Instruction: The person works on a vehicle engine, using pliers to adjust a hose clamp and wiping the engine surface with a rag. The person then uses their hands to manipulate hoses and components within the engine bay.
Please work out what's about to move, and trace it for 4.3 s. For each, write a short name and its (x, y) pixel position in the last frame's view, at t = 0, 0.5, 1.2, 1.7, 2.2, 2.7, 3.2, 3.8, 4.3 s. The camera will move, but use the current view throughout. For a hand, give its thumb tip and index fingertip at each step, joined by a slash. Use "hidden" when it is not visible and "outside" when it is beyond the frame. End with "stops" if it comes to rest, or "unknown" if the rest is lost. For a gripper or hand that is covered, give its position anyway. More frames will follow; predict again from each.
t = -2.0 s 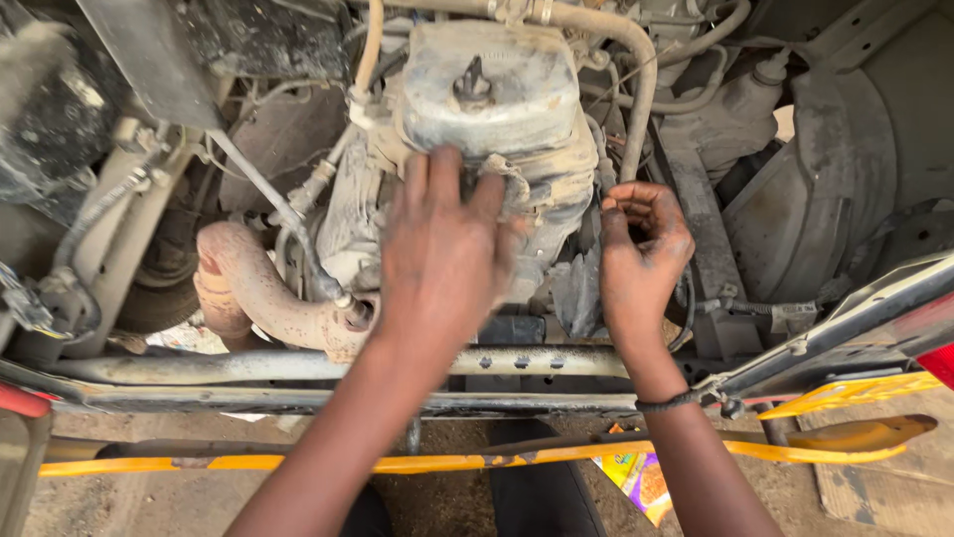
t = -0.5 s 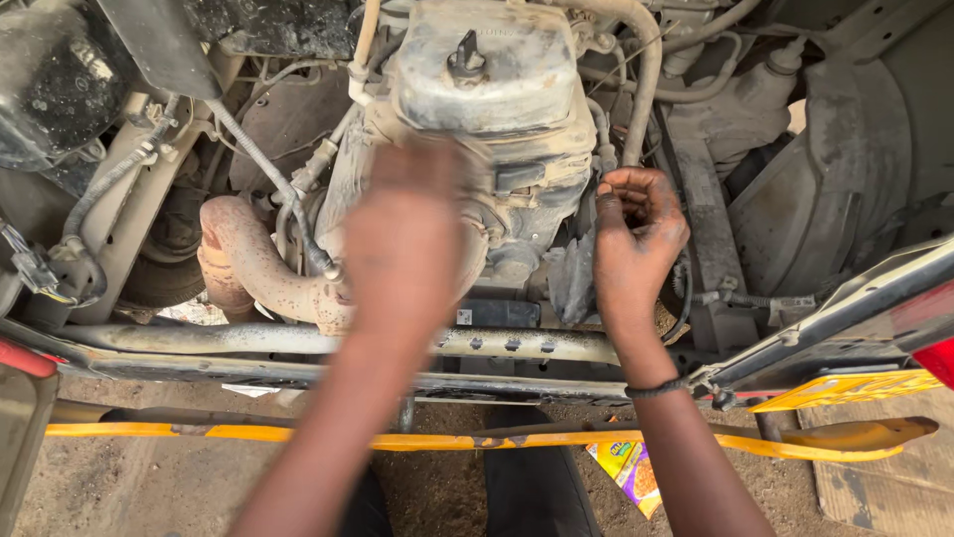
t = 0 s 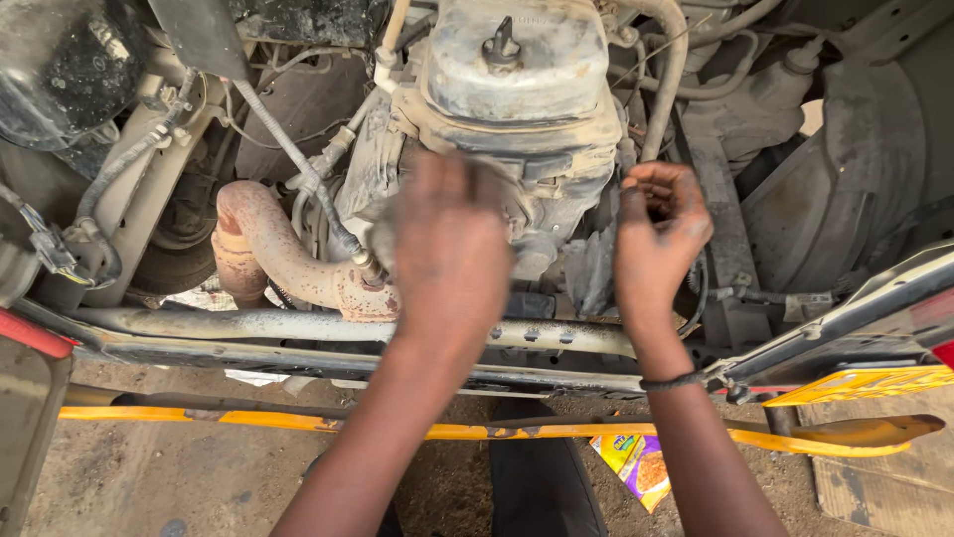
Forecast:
dirty grey rag: (499, 191) (421, 234) (445, 226) (479, 210) (470, 210) (496, 152) (450, 215) (527, 245) (677, 148)
left hand: (477, 218)/(478, 185) (521, 231)/(532, 191) (555, 258)/(535, 193) (610, 217)/(597, 179) (585, 209)/(586, 177) (571, 202)/(572, 170) (571, 216)/(580, 173) (510, 249)/(510, 211) (515, 220)/(509, 181)
right hand: (629, 184)/(633, 176) (630, 184)/(634, 175) (636, 184)/(641, 172) (645, 186)/(648, 174) (639, 187)/(643, 174) (639, 182)/(643, 170) (638, 176)/(646, 165) (627, 204)/(646, 182) (703, 122)/(712, 92)

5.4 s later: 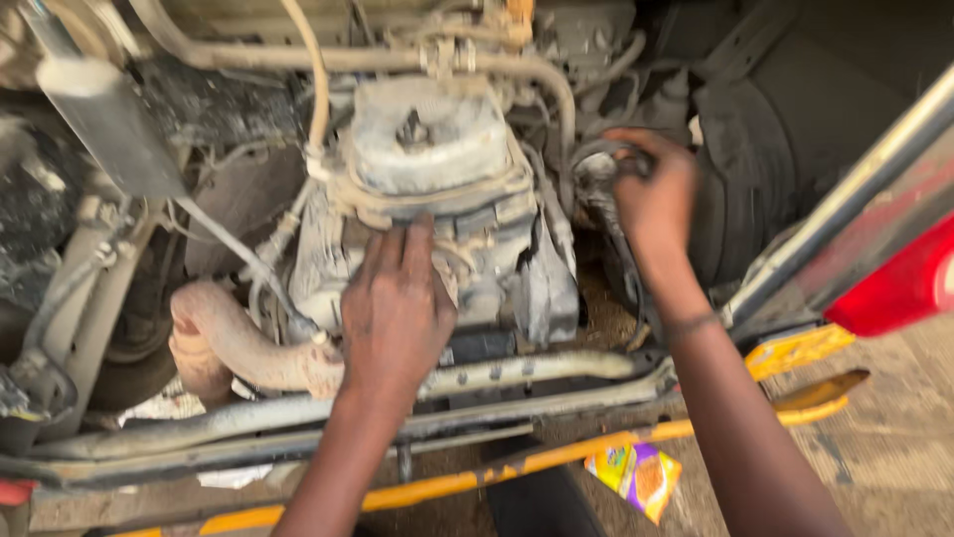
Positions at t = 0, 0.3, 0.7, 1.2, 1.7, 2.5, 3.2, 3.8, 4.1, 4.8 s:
dirty grey rag: (599, 172) (539, 173) (530, 143) (524, 127) (585, 174) (564, 220) (530, 189) (529, 188) (527, 143) (547, 205)
left hand: (423, 273)/(424, 209) (421, 273)/(421, 209) (428, 269)/(423, 211) (429, 272)/(417, 208) (435, 268)/(428, 208) (433, 268)/(423, 210) (433, 269)/(419, 218) (434, 266)/(419, 218) stops
right hand: (619, 159)/(603, 130) (569, 209)/(541, 168) (540, 156)/(541, 123) (527, 143)/(518, 120) (606, 167)/(585, 131) (581, 205)/(562, 184) (525, 201)/(524, 165) (524, 184)/(538, 168) (517, 143)/(523, 131) (519, 219)/(536, 173)

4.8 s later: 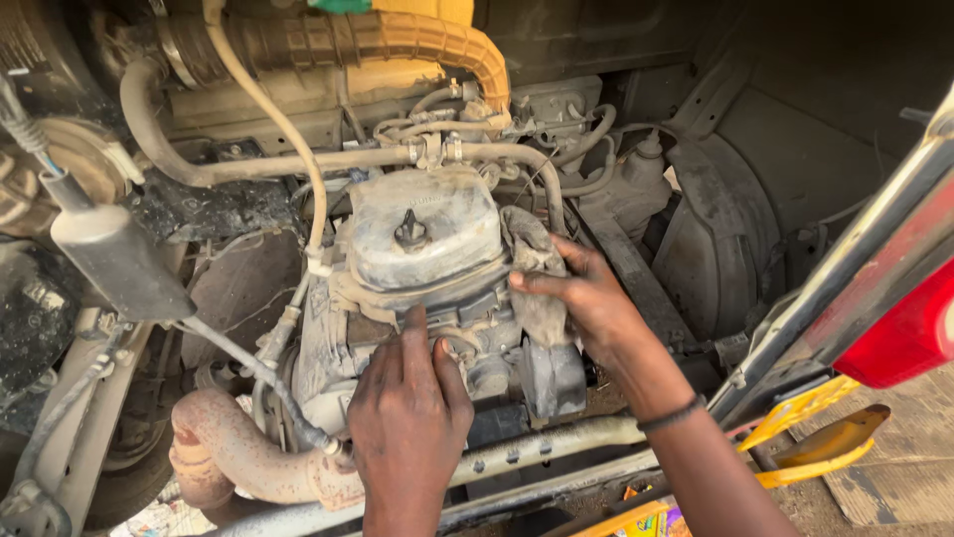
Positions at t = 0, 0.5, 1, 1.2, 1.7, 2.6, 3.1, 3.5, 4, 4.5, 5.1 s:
dirty grey rag: (537, 272) (540, 270) (505, 297) (531, 297) (554, 285) (544, 263) (543, 256) (581, 301) (504, 265) (504, 276) (504, 198)
right hand: (512, 289)/(523, 240) (528, 264)/(527, 229) (491, 270)/(511, 253) (504, 266)/(515, 238) (541, 260)/(551, 237) (539, 270)/(537, 247) (538, 261)/(530, 237) (560, 267)/(546, 249) (537, 270)/(524, 260) (527, 284)/(519, 265) (524, 217)/(522, 201)

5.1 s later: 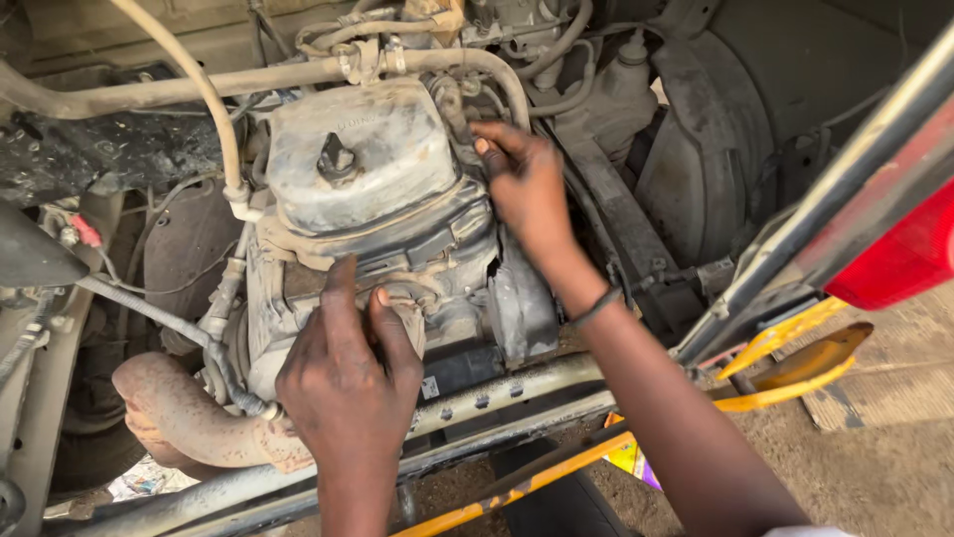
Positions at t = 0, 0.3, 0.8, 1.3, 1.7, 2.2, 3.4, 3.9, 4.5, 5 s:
dirty grey rag: (456, 122) (455, 107) (544, 140) (437, 85) (484, 153) (432, 70) (448, 181) (218, 317) (453, 309) (313, 355)
left hand: (368, 294)/(344, 256) (368, 293)/(342, 258) (365, 293)/(343, 258) (366, 294)/(344, 255) (360, 301)/(338, 263) (363, 295)/(337, 263) (326, 395)/(309, 367) (293, 446)/(261, 416) (302, 508)/(281, 467) (209, 314)/(170, 273)
right hand: (482, 144)/(478, 124) (484, 157)/(471, 115) (541, 139)/(543, 121) (446, 115)/(439, 113) (486, 156)/(497, 138) (433, 114)/(426, 117) (474, 217)/(459, 184) (314, 313)/(234, 302) (495, 294)/(424, 256) (426, 280)/(387, 228)

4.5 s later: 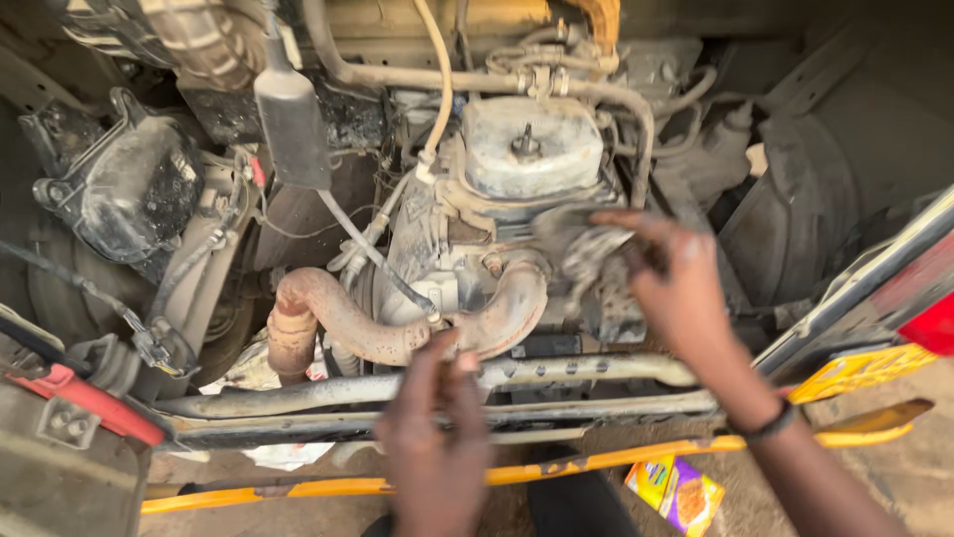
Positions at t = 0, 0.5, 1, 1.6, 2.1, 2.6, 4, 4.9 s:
dirty grey rag: (593, 261) (499, 262) (460, 189) (438, 201) (390, 229) (440, 217) (459, 243) (433, 216)
left hand: (469, 363)/(457, 334) (447, 215)/(430, 184) (484, 249)/(463, 212) (432, 226)/(453, 187) (369, 195)/(384, 181) (428, 213)/(438, 188) (442, 222)/(441, 209) (432, 204)/(435, 184)
right hand: (626, 258)/(586, 217) (584, 232)/(571, 190) (590, 178)/(613, 147) (591, 184)/(599, 163) (587, 183)/(594, 165) (591, 186)/(590, 170) stops

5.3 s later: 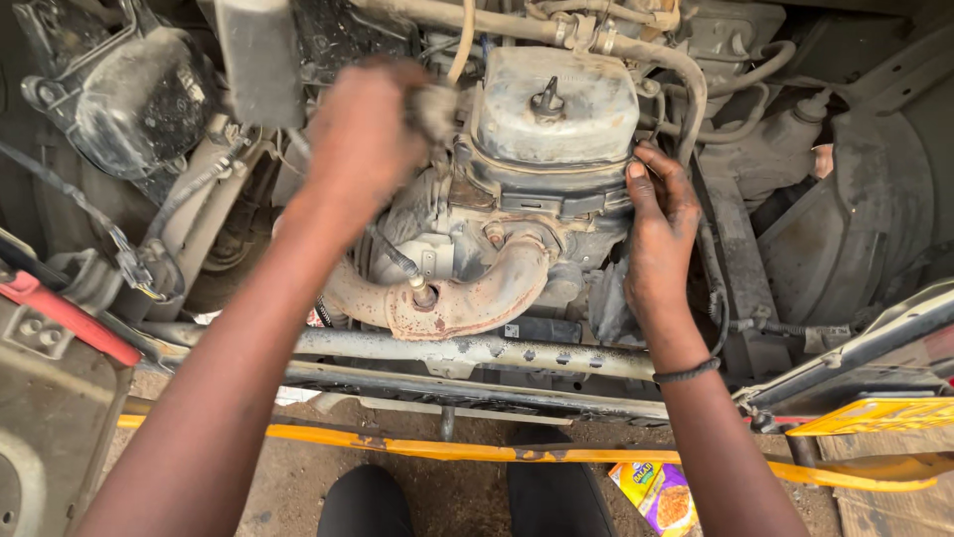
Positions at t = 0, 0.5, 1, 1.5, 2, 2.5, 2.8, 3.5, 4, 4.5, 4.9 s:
dirty grey rag: (429, 127) (455, 177) (460, 175) (440, 171) (447, 166) (419, 195) (416, 218) (448, 166) (460, 174) (393, 145) (425, 178)
left hand: (422, 139)/(432, 99) (455, 246)/(505, 210) (467, 175)/(451, 148) (422, 189)/(441, 150) (439, 167)/(451, 132) (405, 185)/(432, 149) (434, 163)/(447, 119) (444, 109)/(473, 41) (478, 57)/(491, 63) (370, 105)/(377, 58) (455, 66)/(481, 49)
right hand: (635, 169)/(633, 152) (637, 170)/(632, 159) (638, 169)/(631, 156) (640, 169)/(635, 154) (636, 177)/(628, 167) (644, 170)/(637, 157) (643, 168)/(638, 153) (648, 169)/(639, 159) (658, 170)/(644, 161) (652, 173)/(640, 162) (650, 167)/(638, 159)

